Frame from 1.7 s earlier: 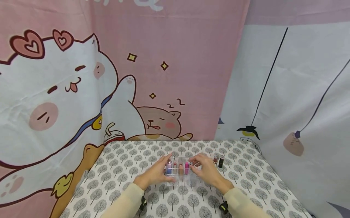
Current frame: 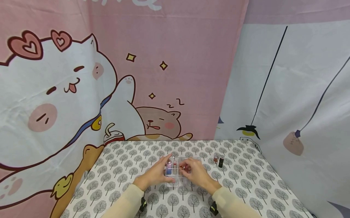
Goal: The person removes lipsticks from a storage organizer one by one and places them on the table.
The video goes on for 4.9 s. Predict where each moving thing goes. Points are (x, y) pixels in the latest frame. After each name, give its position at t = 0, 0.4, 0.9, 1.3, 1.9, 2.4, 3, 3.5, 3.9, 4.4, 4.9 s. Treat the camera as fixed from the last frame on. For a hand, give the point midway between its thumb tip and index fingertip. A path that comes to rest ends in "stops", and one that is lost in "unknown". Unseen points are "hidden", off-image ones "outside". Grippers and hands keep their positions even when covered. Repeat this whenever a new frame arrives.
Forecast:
beige lipstick tube: (181, 171) (181, 171) (181, 171) (181, 171) (181, 170) (182, 168) (187, 166) (192, 163) (196, 160) (202, 155) (209, 153)
right hand: (184, 170) (184, 170) (184, 171) (184, 169) (185, 166) (185, 164) (190, 161) (196, 158) (200, 155) (207, 151) (214, 149)

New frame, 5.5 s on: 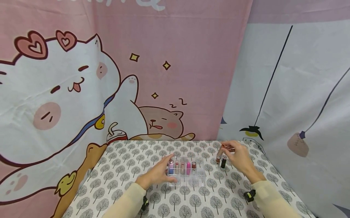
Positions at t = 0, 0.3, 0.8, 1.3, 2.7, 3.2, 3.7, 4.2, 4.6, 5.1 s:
beige lipstick tube: (220, 151) (225, 150) (229, 151) (232, 153) (232, 160) (231, 163) stops
right hand: (227, 147) (231, 146) (236, 146) (238, 148) (236, 156) (236, 159) stops

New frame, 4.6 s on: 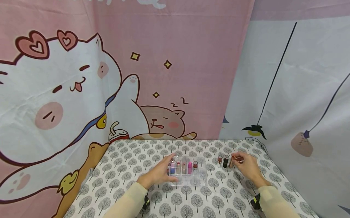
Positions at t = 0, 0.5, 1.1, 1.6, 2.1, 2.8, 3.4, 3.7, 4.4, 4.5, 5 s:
right hand: (237, 159) (236, 158) (237, 156) (234, 154) (228, 153) (217, 156) (206, 161) (203, 163) (199, 165) stops

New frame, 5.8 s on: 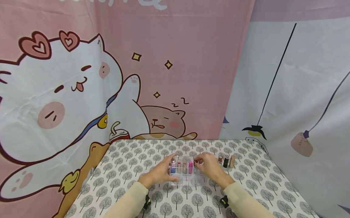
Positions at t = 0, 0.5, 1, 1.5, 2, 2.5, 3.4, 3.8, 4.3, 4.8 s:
dark red lipstick with clear cap: (196, 163) (197, 161) (196, 160) (196, 159) (197, 157) (201, 156) (213, 152) (219, 151) (225, 150) (231, 148)
right hand: (199, 163) (200, 160) (200, 158) (200, 157) (201, 155) (206, 154) (217, 151) (223, 149) (229, 148) (236, 145)

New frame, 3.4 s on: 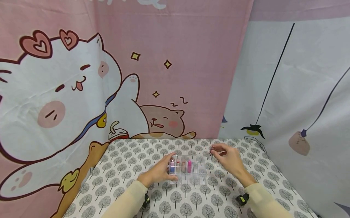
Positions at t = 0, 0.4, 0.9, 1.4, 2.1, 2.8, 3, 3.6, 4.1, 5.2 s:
dark red lipstick with clear cap: (212, 151) (217, 150) (223, 148) (230, 147) (239, 147) (240, 153) (240, 154) (237, 158) stops
right hand: (216, 150) (221, 148) (228, 147) (235, 144) (244, 144) (244, 152) (244, 153) (242, 157) (242, 158) (240, 152)

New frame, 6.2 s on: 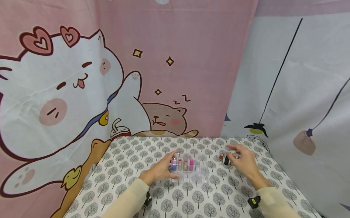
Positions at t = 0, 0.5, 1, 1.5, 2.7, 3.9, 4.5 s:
right hand: (231, 150) (222, 151) (214, 153) (205, 155) (196, 160) (195, 163) (195, 163)

